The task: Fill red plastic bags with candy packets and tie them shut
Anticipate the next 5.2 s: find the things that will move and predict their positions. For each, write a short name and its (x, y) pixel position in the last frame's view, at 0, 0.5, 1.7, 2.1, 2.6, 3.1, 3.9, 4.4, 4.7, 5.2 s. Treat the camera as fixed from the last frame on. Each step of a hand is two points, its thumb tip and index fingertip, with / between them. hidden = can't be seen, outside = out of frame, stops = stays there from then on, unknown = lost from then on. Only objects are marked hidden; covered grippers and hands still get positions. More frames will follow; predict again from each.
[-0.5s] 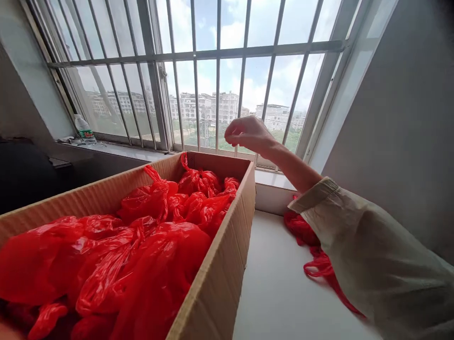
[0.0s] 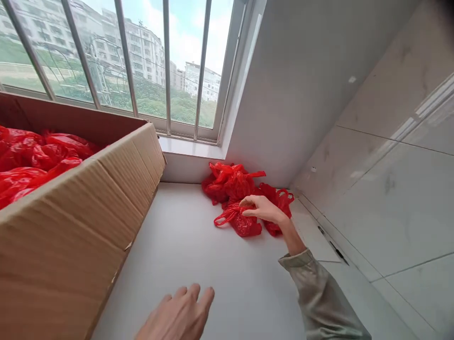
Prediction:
red plastic bag of candy: (243, 221) (218, 244) (212, 250) (213, 240) (219, 240) (217, 234) (220, 238) (220, 237) (224, 237) (237, 243)
right hand: (243, 210)/(240, 206) (229, 233)/(228, 230) (217, 238)/(212, 230) (236, 222)/(235, 226) (236, 237)/(234, 219) (240, 214)/(238, 218) (239, 227)/(232, 217) (275, 211)/(269, 198) (288, 206)/(281, 191) (273, 232)/(263, 212)

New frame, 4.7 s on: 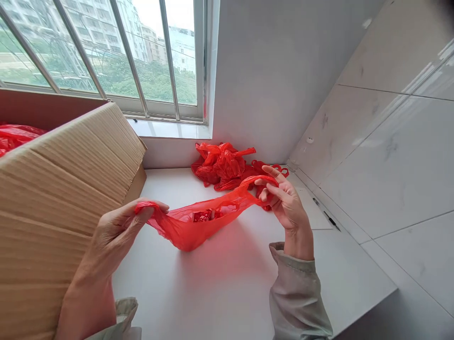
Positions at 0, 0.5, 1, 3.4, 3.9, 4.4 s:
red plastic bag of candy: (199, 222) (214, 227) (216, 224) (221, 239) (212, 239) (221, 242)
left hand: (154, 210)/(164, 211) (168, 237)/(182, 237) (173, 249)/(180, 238) outside/(174, 285) unknown
right hand: (267, 185)/(262, 169) (249, 213)/(239, 193) (274, 198)/(266, 186) (211, 238)/(200, 242) (187, 271)/(179, 284) unknown

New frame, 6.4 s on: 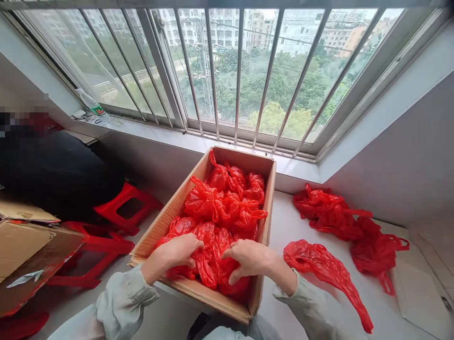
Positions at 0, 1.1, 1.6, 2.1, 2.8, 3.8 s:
red plastic bag of candy: (317, 263) (317, 263) (313, 252) (322, 248) (329, 249) (335, 292)
left hand: (192, 259)/(202, 249) (228, 171)/(217, 161) unknown
right hand: (229, 278)/(226, 258) (248, 191)/(244, 194) (360, 255)/(343, 240) (357, 283)/(335, 271) (373, 259)/(375, 264) (390, 324)/outside

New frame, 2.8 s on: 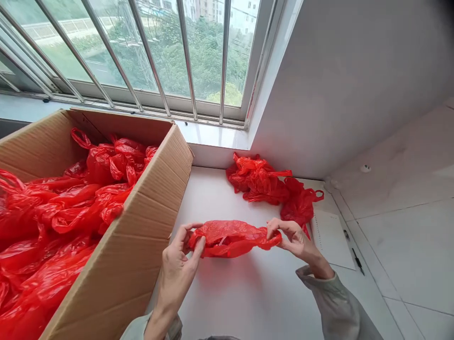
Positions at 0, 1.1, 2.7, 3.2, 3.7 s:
red plastic bag of candy: (231, 238) (243, 289) (258, 297) (250, 278) (262, 300)
left hand: (201, 237)/(196, 229) (214, 312)/(214, 279) outside/(240, 313) unknown
right hand: (272, 238)/(273, 242) (292, 306)/(302, 324) (270, 298)/(261, 292) (266, 288)/(256, 273) (274, 300)/(260, 291)

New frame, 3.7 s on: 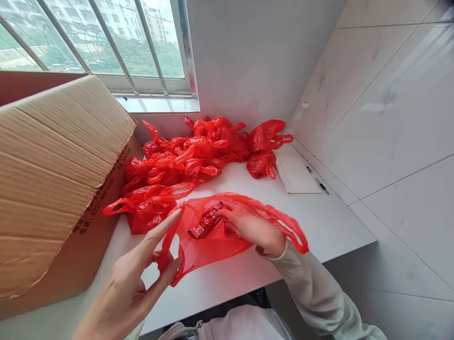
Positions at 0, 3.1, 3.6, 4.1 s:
red plastic bag of candy: (216, 229) (226, 215) (224, 221) (217, 228)
left hand: (178, 260)/(171, 215) (192, 234)/(195, 205) (191, 227)/(198, 227) (197, 276)/(174, 212)
right hand: (229, 224)/(214, 222) (253, 211)/(249, 203) unknown

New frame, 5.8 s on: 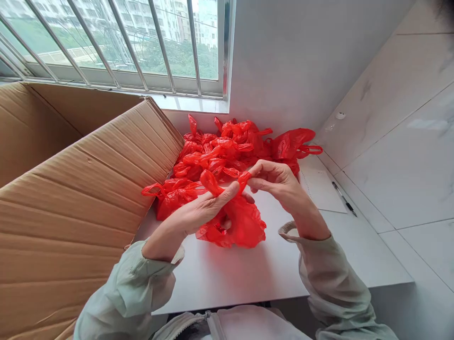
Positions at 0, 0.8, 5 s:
red plastic bag of candy: (233, 221) (232, 238) hidden
red plastic bag of candy: (174, 198) (174, 198) (207, 208)
right hand: (246, 183)/(249, 186) (233, 243)/(219, 202) (231, 192)/(225, 196)

